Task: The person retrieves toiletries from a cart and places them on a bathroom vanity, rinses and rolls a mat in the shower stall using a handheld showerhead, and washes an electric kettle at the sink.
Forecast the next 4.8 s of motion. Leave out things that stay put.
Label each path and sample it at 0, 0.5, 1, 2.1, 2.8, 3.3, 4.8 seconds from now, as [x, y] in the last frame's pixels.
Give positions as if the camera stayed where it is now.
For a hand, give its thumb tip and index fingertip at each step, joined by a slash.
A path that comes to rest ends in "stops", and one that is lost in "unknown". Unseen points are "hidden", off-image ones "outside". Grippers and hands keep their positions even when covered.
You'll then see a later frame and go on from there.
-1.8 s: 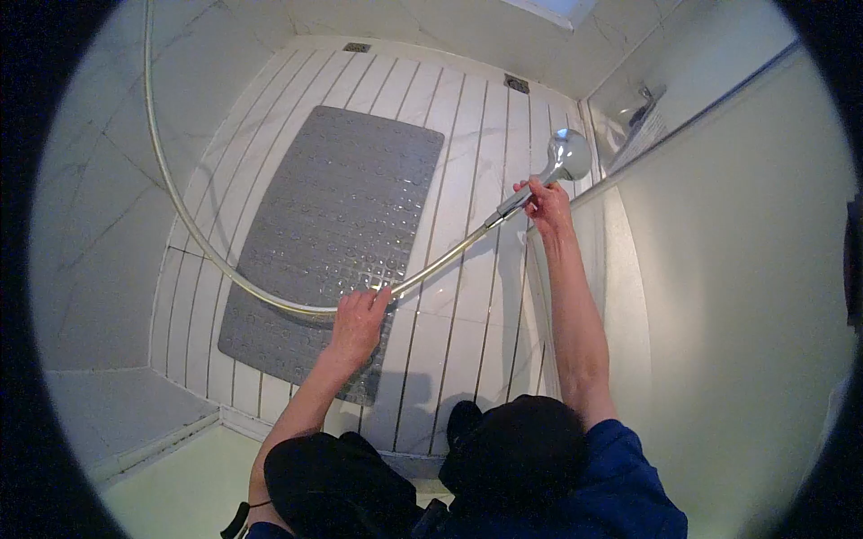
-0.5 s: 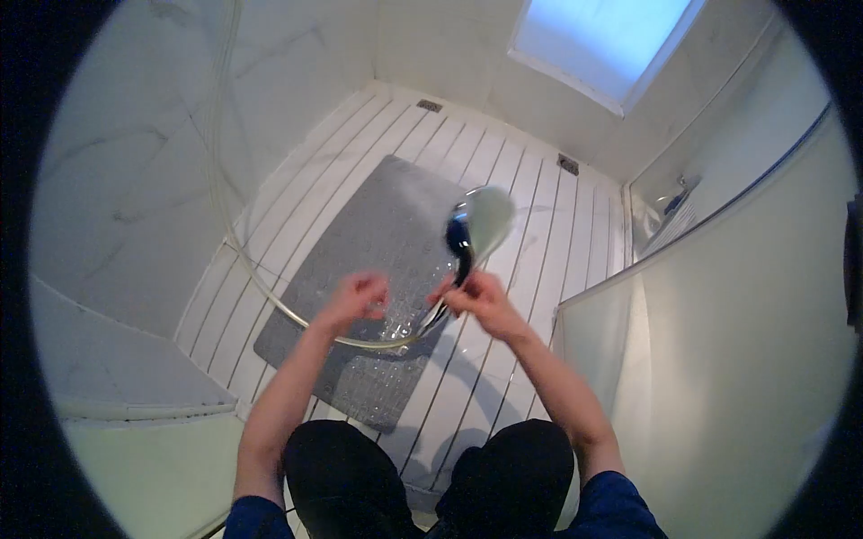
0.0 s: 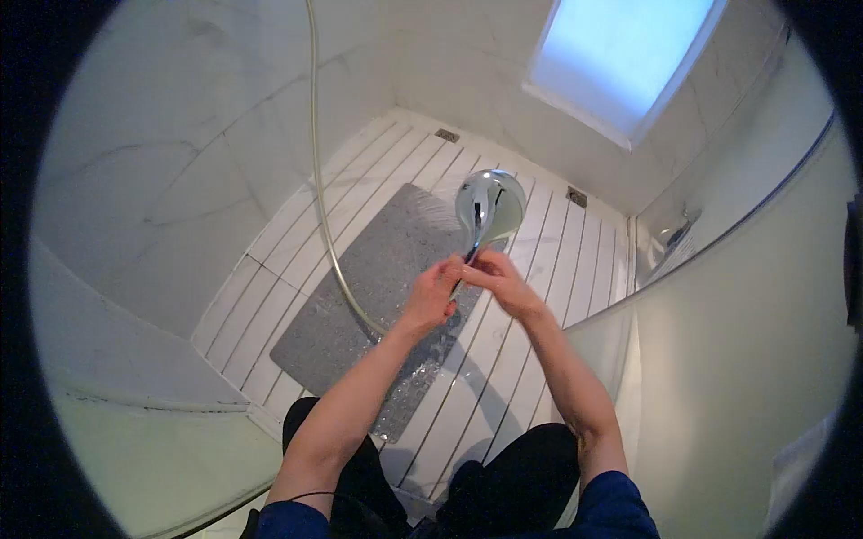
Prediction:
chrome handheld showerhead: [485, 220] [520, 255] [487, 214] [445, 256] [305, 336] [339, 346] [439, 193]
silver shower hose: [321, 209] [284, 211] [296, 207] [347, 192] [305, 175] [374, 148] [331, 234]
left hand: [457, 264]/[463, 291] [493, 299]/[476, 335] [470, 261]/[470, 282] [396, 213]/[405, 208] [384, 197]/[388, 201] [392, 197]/[395, 201] [441, 230]/[448, 242]
right hand: [467, 268]/[464, 267] [534, 222]/[514, 215] [486, 241]/[470, 233] [437, 300]/[451, 297] [340, 352]/[337, 339] [377, 344]/[372, 331] [454, 256]/[440, 240]

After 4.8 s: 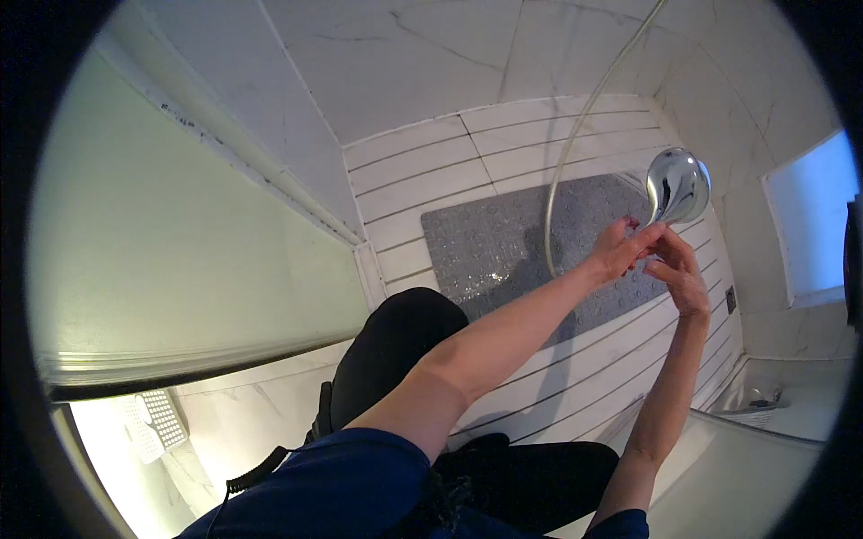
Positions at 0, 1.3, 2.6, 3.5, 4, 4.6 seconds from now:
chrome handheld showerhead: [672, 197] [707, 286] [659, 245] [507, 260] [623, 230] [688, 234]
silver shower hose: [564, 155] [575, 261] [641, 154] [616, 244] [571, 219] [505, 187]
left hand: [657, 227]/[647, 239] [694, 290]/[660, 304] [670, 187]/[678, 196] [539, 233]/[535, 247] [570, 302]/[582, 287] [620, 317]/[604, 308]
right hand: [652, 255]/[650, 233] [714, 259]/[707, 247] [649, 299]/[663, 293] [525, 308]/[541, 296] [604, 282]/[605, 284] [669, 242]/[666, 252]

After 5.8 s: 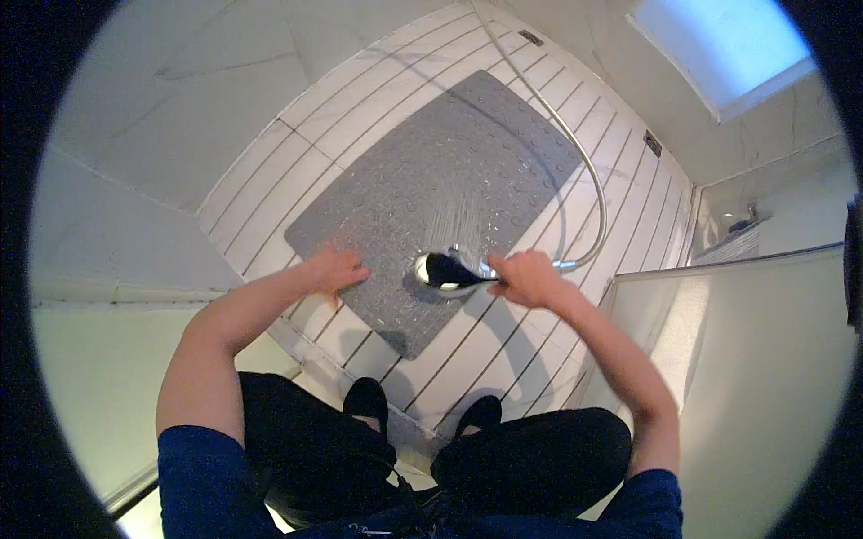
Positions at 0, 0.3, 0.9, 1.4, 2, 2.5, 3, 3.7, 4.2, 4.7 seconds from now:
chrome handheld showerhead: [456, 274] [451, 321] [453, 302] [425, 291] [451, 270] [479, 260] [498, 277] [529, 257] [537, 255] [529, 249]
gray rubber shower mat: [434, 205] [443, 203] [456, 191] [461, 178] [475, 159] [501, 150] [502, 180] [517, 153] [510, 187] [516, 205]
silver shower hose: [573, 141] [550, 166] [548, 164] [524, 169] [556, 152] [580, 159] [578, 163] [600, 162] [616, 172] [591, 161]
left hand: [334, 305]/[360, 273] [342, 298]/[354, 287] [376, 273]/[389, 257] [399, 241]/[392, 214] [422, 217]/[432, 186] [450, 201]/[456, 182] [458, 264]/[476, 233] [501, 186]/[525, 154] [502, 213]/[506, 181] [501, 218]/[502, 200]
right hand: [491, 292]/[499, 273] [488, 332]/[492, 315] [489, 313]/[492, 295] [461, 306]/[440, 266] [484, 278]/[468, 236] [514, 269]/[506, 228] [530, 280]/[526, 247] [561, 273]/[566, 244] [565, 271]/[574, 246] [550, 280]/[563, 256]

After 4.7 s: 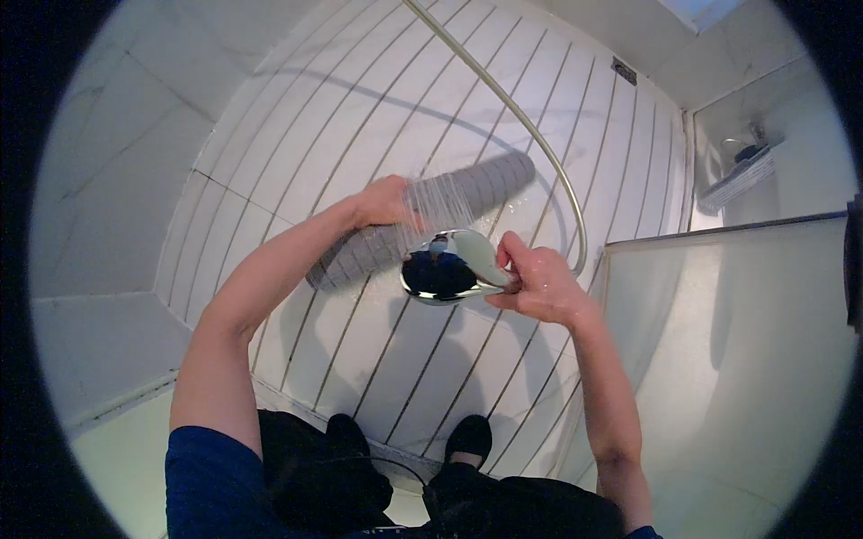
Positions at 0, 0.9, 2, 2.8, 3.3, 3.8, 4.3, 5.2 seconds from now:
chrome handheld showerhead: [456, 268] [388, 295] [322, 271] [361, 267] [435, 395] [385, 215] [631, 185] hidden
gray rubber shower mat: [421, 216] [271, 269] [109, 293] [103, 300] [109, 280] [114, 298] stops
silver shower hose: [523, 121] [283, 98] [277, 114] [311, 64] [428, 145] [589, 147] [271, 155] hidden
left hand: [424, 224]/[429, 195] [276, 157]/[320, 155] [116, 290]/[124, 264] [121, 266]/[128, 272] [137, 268]/[148, 267] [290, 207]/[303, 204] [326, 196]/[354, 199] unknown
right hand: [492, 303]/[506, 268] [412, 363]/[421, 328] [327, 332]/[329, 307] [363, 324]/[367, 305] [474, 384]/[472, 369] [420, 255]/[432, 233] [541, 198]/[542, 207] unknown

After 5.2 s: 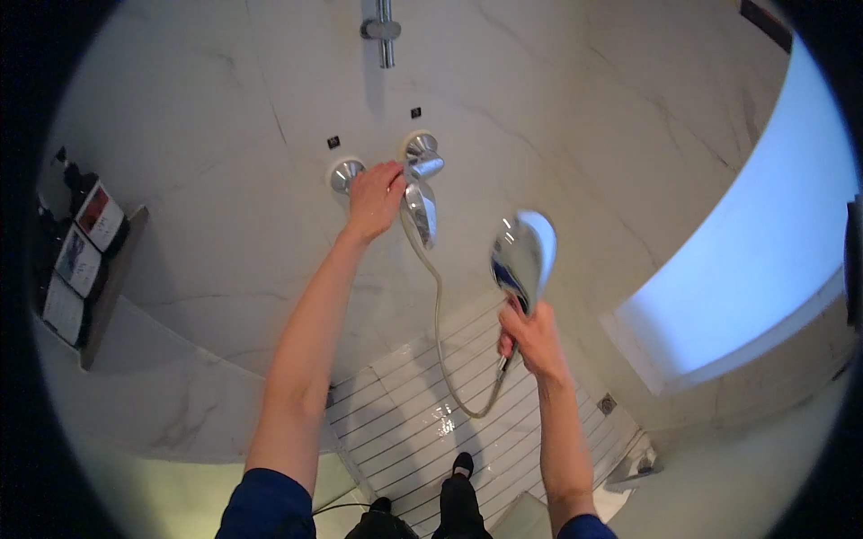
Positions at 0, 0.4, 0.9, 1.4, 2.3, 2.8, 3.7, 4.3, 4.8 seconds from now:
chrome handheld showerhead: [520, 267] [452, 186] hidden hidden hidden hidden hidden hidden hidden
silver shower hose: [442, 364] [442, 374] [424, 150] [334, 108] [192, 404] hidden hidden hidden hidden
left hand: [403, 182]/[398, 170] [425, 224]/[392, 164] [425, 224]/[391, 160] [430, 227]/[389, 162] outside outside unknown
right hand: [494, 314]/[504, 320] [448, 225]/[462, 223] unknown

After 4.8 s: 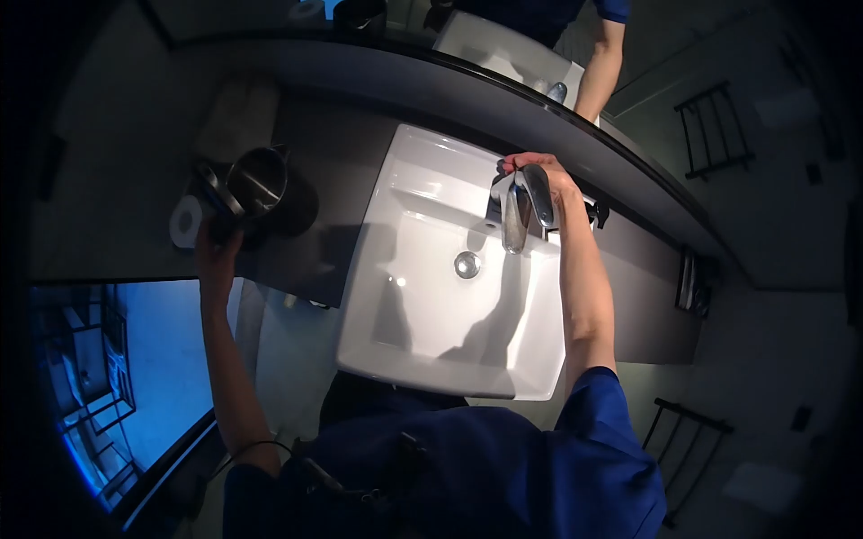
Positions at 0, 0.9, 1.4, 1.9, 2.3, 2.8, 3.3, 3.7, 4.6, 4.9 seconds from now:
black electric kettle: [263, 193] [287, 224] [460, 293] [501, 335] [503, 330] [497, 254] [522, 339] [509, 263] [526, 351] [530, 365]
left hand: [237, 231]/[223, 212] [250, 272]/[223, 248] [445, 311]/[430, 295] [490, 295]/[478, 308] [488, 298]/[478, 305] [507, 286]/[478, 272] [464, 291]/[467, 309] [510, 294]/[486, 276] [451, 310]/[451, 338] [446, 316]/[448, 344]
right hand: [514, 161]/[509, 161] [539, 267]/[535, 267] [527, 209]/[538, 186] [531, 188]/[536, 174] [531, 188]/[536, 174] [531, 188]/[535, 173] [527, 187]/[532, 174] [528, 187]/[532, 173] [552, 225]/[525, 181] [551, 225]/[524, 181]

